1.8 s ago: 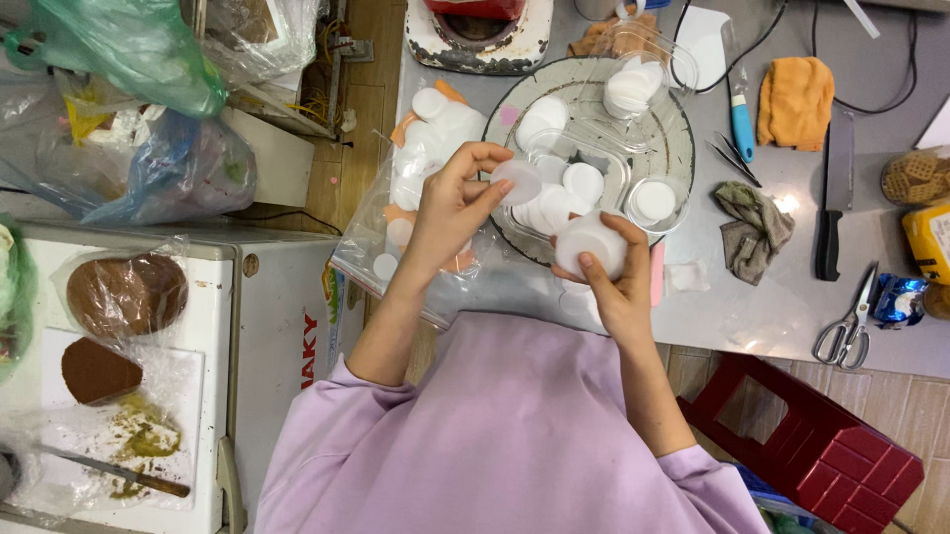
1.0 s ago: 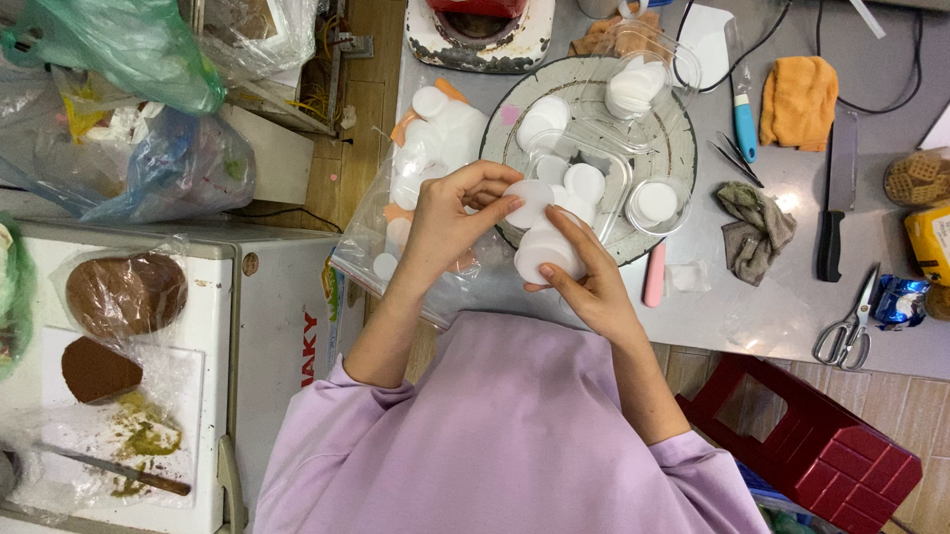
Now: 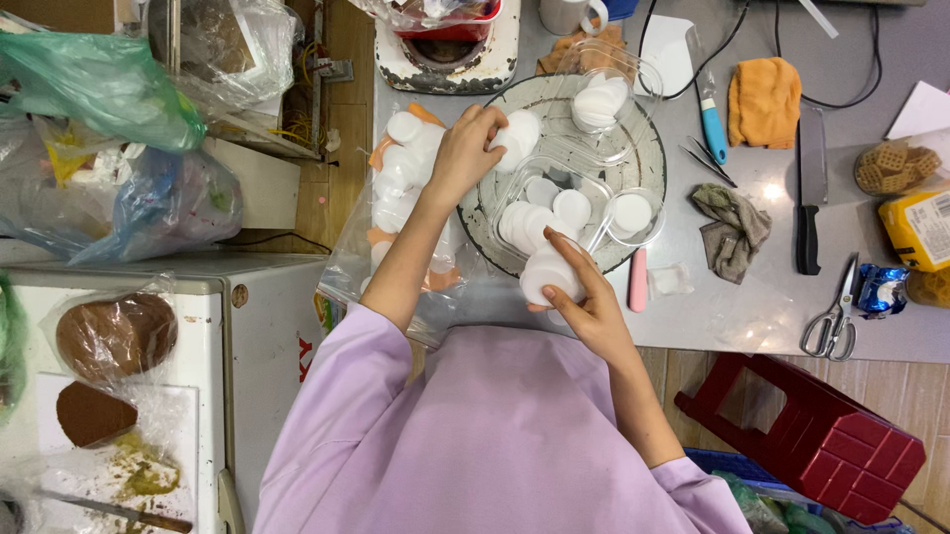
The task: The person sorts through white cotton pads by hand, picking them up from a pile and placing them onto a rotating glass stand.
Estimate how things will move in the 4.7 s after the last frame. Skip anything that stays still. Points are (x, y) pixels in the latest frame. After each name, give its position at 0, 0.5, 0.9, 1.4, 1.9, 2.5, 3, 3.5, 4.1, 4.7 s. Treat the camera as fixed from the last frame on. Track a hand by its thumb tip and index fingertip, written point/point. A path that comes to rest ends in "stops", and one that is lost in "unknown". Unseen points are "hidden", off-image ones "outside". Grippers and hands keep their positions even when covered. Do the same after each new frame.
stack of white cotton pads: (549, 277) (581, 250) (575, 243) (579, 242) (591, 241) (588, 239) (584, 239) (582, 240) (581, 244) (566, 240)
round white cotton pad: (505, 151) (501, 171) (501, 171) (501, 171) hidden hidden hidden hidden hidden hidden
round white cotton pad: hidden hidden hidden (538, 230) (470, 157) (491, 163) (498, 153) stops
left hand: (503, 152)/(500, 130) (539, 197)/(527, 179) (558, 240)/(554, 216) (543, 235)/(545, 213) (467, 162)/(468, 154) (482, 180)/(491, 169) (496, 176)/(497, 165) (513, 159)/(511, 150) (500, 176)/(499, 152) (548, 236)/(549, 208)
right hand: (544, 290)/(548, 238) (575, 262)/(619, 204) (587, 252)/(605, 205) (592, 250)/(605, 208) (592, 245)/(608, 214) (591, 243)/(605, 214) (585, 244)/(599, 214) (584, 245)/(598, 216) (582, 248)/(594, 214) (562, 252)/(582, 210)

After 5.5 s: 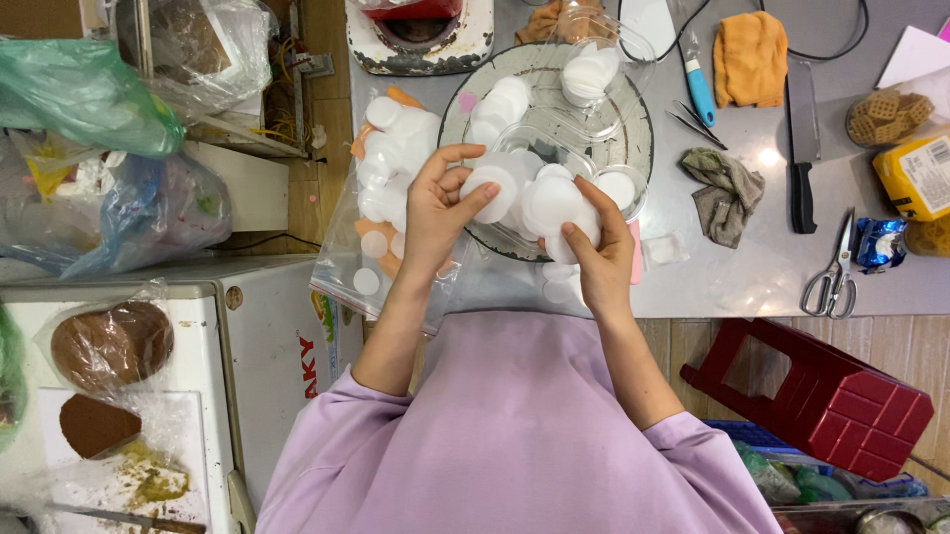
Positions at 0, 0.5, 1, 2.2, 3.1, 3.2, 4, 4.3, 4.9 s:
stack of white cotton pads: (561, 212) (596, 202) (618, 200) (595, 224) (616, 218) (615, 216) (628, 211) (573, 225) (572, 251)
few white cotton pads: (491, 190) (496, 171) (541, 213) hidden hidden hidden hidden hidden hidden
round white cotton pad: hidden hidden hidden (542, 193) (535, 211) (541, 213) hidden hidden hidden
round white cotton pad: hidden hidden hidden hidden hidden hidden (528, 188) (552, 174) (541, 203)
left hand: (492, 189)/(481, 156) (491, 172)/(497, 142) (553, 218)/(546, 194) (540, 184)/(535, 174) (536, 209)/(536, 185) (549, 209)/(544, 189) (518, 169)/(511, 151) (532, 169)/(525, 147) (524, 202)/(517, 186)
right hand: (564, 226)/(576, 184) (598, 219)/(615, 176) (622, 214)/(644, 175) (588, 212)/(604, 203) (631, 196)/(629, 195) (641, 194)/(633, 193) (637, 201)/(649, 188) (567, 219)/(577, 197) (565, 263)/(563, 216)

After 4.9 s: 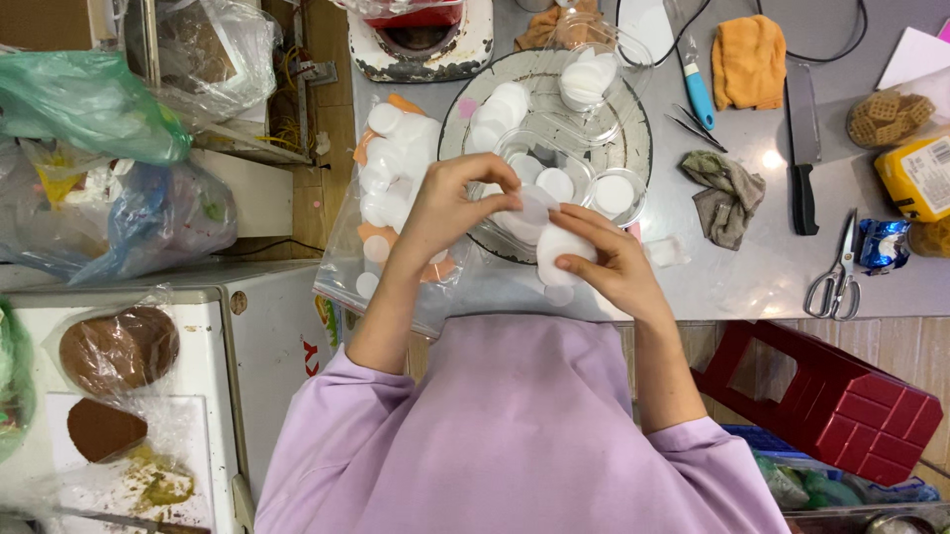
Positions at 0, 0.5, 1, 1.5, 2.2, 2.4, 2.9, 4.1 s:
stack of white cotton pads: (564, 254) (567, 260) (567, 255) (557, 251) (572, 249) (577, 251) (570, 225) (578, 219)
round white cotton pad: (531, 206) (531, 219) (534, 208) (528, 205) (463, 156) (472, 156) (479, 147) (477, 150)
left hand: (515, 205)/(507, 190) (531, 214)/(529, 187) (527, 207)/(527, 183) (525, 204)/(521, 182) (462, 139)/(461, 129) (475, 151)/(475, 140) (481, 148)/(476, 141) (515, 185)/(516, 169)
right hand: (557, 265)/(555, 218) (561, 270)/(555, 228) (559, 266)/(557, 214) (548, 264)/(553, 199) (561, 262)/(570, 198) (565, 264)/(577, 200) (560, 228)/(579, 186) (568, 222)/(592, 177)

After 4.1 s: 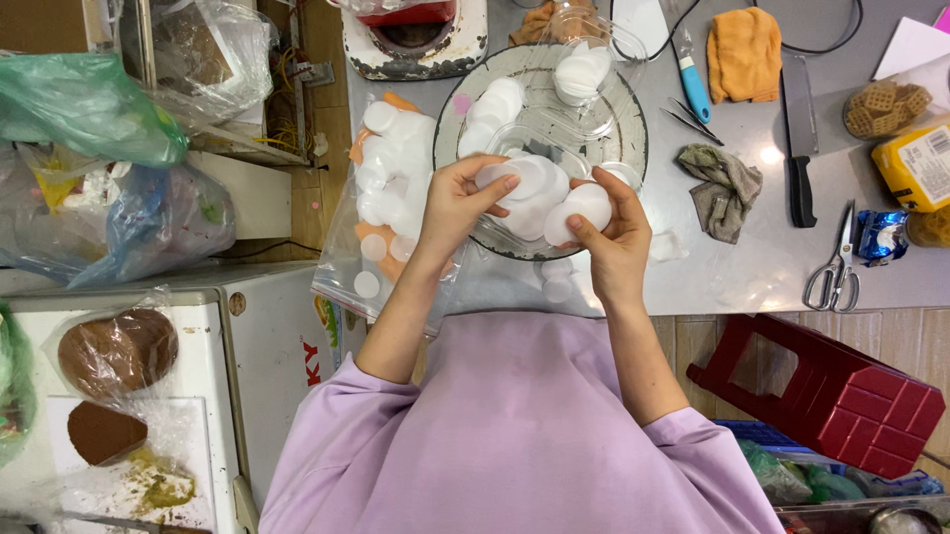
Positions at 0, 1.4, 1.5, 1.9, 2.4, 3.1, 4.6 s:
stack of white cotton pads: (579, 214) (560, 252) (564, 250) (568, 255) (571, 260) (624, 246) (562, 264)
small bunch of white cotton pads: (522, 181) (533, 190) (534, 189) (537, 194) (533, 199) (527, 187) (536, 173)
pair of white cotton pads: hidden hidden hidden hidden (562, 181) (616, 171) (610, 188)
left hand: (516, 180)/(517, 163) (526, 201)/(529, 172) (528, 201)/(531, 176) (532, 206)/(536, 184) (530, 205)/(535, 177) (523, 187)/(519, 156) (535, 171)/(532, 134)
right hand: (569, 217)/(593, 171) (547, 270)/(561, 208) (554, 268)/(569, 203) (558, 274)/(566, 210) (566, 280)/(567, 211) (614, 260)/(627, 192) (558, 280)/(555, 219)

